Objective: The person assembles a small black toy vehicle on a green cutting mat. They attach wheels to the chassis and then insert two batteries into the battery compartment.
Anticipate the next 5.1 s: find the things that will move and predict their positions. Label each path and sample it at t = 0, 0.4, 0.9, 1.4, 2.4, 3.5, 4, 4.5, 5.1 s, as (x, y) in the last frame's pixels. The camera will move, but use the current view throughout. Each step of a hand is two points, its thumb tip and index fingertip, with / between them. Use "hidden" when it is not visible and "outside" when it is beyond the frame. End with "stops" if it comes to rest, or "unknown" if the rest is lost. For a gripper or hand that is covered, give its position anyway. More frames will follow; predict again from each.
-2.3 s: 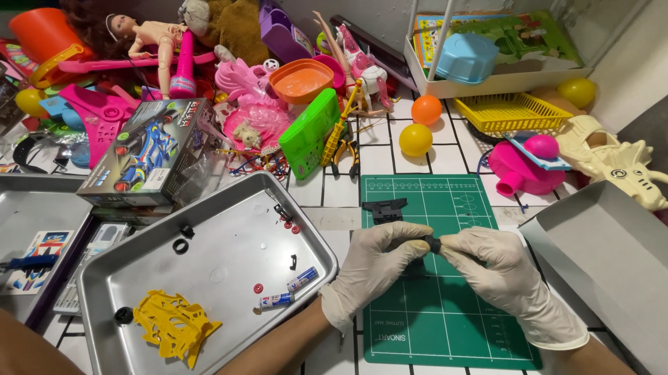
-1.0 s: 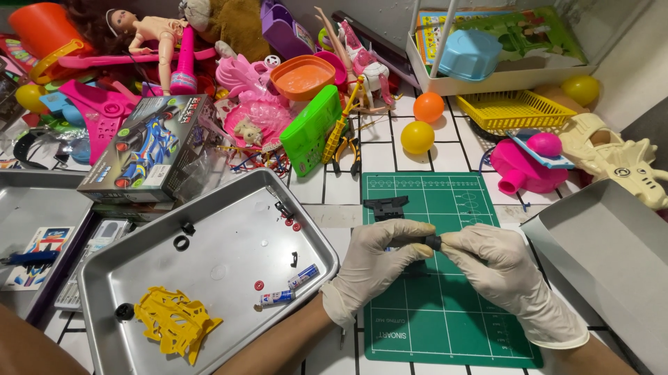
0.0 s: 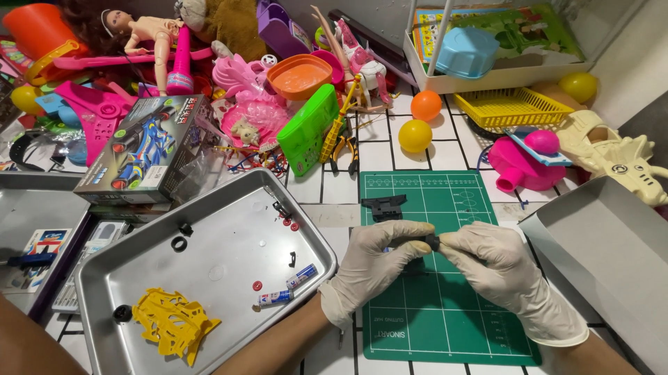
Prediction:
left hand: (429, 248)/(431, 227) (429, 247)/(433, 228) (428, 246)/(434, 230) (428, 249)/(430, 230) (428, 249)/(430, 227) (432, 259)/(428, 233) (432, 263)/(428, 235) (431, 258)/(430, 233) (432, 257)/(432, 233)

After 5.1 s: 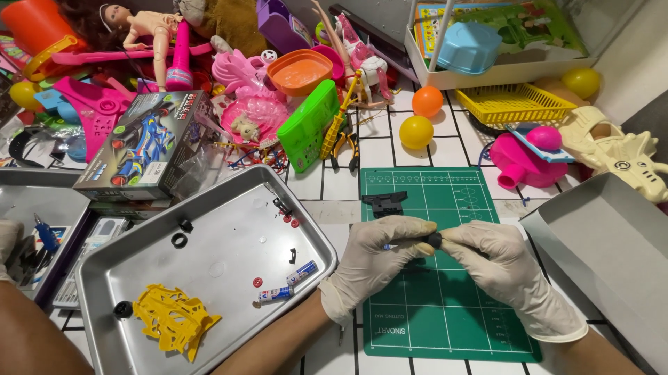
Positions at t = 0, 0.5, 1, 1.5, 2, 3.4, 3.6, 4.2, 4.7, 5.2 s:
left hand: (433, 254)/(434, 230) (433, 249)/(434, 228) (432, 243)/(433, 214) (431, 242)/(431, 223) (431, 241)/(432, 226) (428, 242)/(431, 228) (429, 242)/(430, 229) (430, 244)/(428, 229) (432, 237)/(437, 218) (433, 244)/(430, 226)
right hand: (445, 246)/(439, 236) (444, 248)/(437, 237) (445, 242)/(440, 236) (444, 239)/(437, 246) (443, 239)/(435, 247) (440, 241)/(429, 246) (441, 240)/(430, 245) (440, 238)/(428, 245) (444, 234)/(436, 246) (442, 240)/(431, 244)

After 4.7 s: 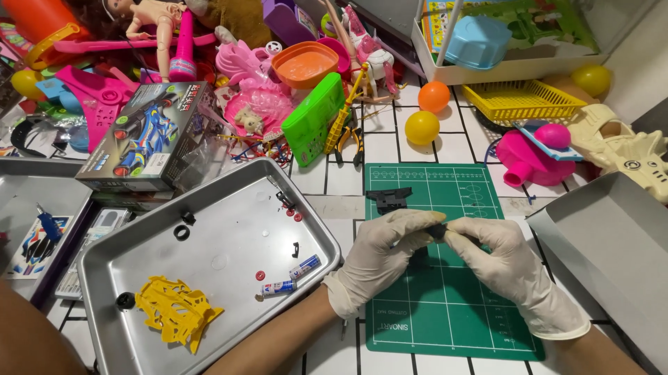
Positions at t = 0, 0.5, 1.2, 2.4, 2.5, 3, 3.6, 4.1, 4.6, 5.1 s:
black wheel with metal axle: (437, 230) (436, 236) (436, 236) (434, 237) (434, 237) (438, 237) (459, 261) (447, 249) (443, 255) (438, 262)
left hand: (437, 234)/(442, 215) (437, 241)/(434, 223) (438, 244)/(437, 224) (437, 240)/(436, 225) (436, 240)/(436, 224) (442, 240)/(439, 222) (454, 272)/(455, 242) (446, 262)/(450, 237) (444, 269)/(444, 243) (440, 273)/(445, 245)
right hand: (449, 231)/(440, 243) (446, 237)/(435, 241) (447, 237)/(437, 245) (443, 237)/(435, 249) (443, 238)/(435, 250) (448, 237)/(435, 247) (459, 264)/(448, 252) (454, 252)/(451, 253) (453, 248)/(451, 260) (450, 255)/(441, 255)

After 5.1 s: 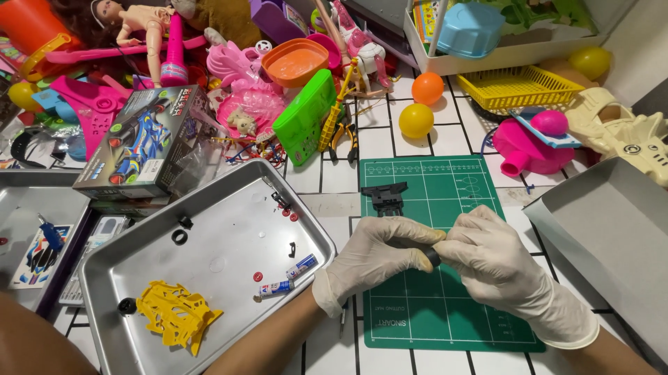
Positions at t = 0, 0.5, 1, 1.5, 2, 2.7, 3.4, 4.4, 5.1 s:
black toy car chassis: (388, 204) (388, 204) (388, 204) (388, 204) (388, 204) (388, 204) (388, 204) (395, 225) (395, 232)
black wheel with metal axle: (431, 256) (431, 225) (429, 239) (429, 235) (412, 205) (405, 202) (429, 219) (449, 208) (453, 213)
left hand: (434, 268)/(437, 239) (437, 237)/(431, 211) (434, 246)/(433, 234) (429, 241)/(430, 229) (419, 221)/(411, 195) (409, 207)/(405, 186) (422, 219)/(417, 195) (405, 229)/(379, 182) (395, 211)/(377, 167)
right hand: (443, 249)/(434, 250) (445, 226)/(435, 230) (441, 239)/(431, 247) (438, 233)/(435, 244) (444, 222)/(437, 213) (424, 237)/(424, 218) (425, 224)/(428, 209) (450, 211)/(436, 201) (451, 215)/(436, 202)

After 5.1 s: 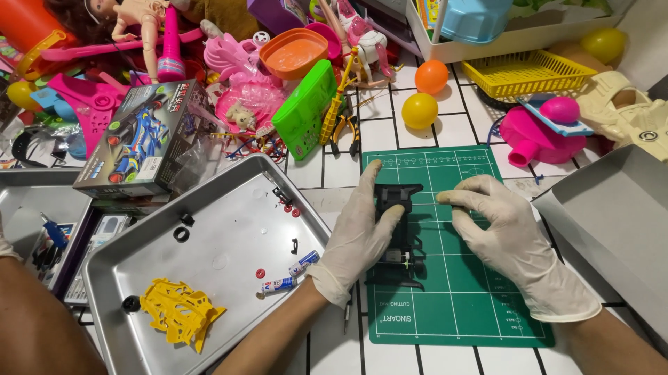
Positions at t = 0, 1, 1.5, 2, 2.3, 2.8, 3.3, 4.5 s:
black toy car chassis: (396, 231) (401, 224) (392, 225) (381, 226) (380, 228) (383, 228) (399, 228) (424, 232)
black wheel with metal axle: (458, 207) (441, 201) (441, 199) (441, 202) (438, 203) (440, 203) hidden hidden
left hand: (397, 206)/(378, 161) (404, 209)/(390, 165) (406, 210)/(391, 165) (405, 209)/(391, 167) (409, 211)/(394, 168) (400, 204)/(395, 171) (408, 206)/(394, 172) (193, 219)/(175, 201)
right hand: (456, 209)/(440, 196) (443, 212)/(438, 189) (443, 209)/(443, 186) (443, 210)/(442, 187) (443, 210)/(440, 191) (445, 214)/(444, 189) (445, 213)/(444, 187) (451, 203)/(458, 184)

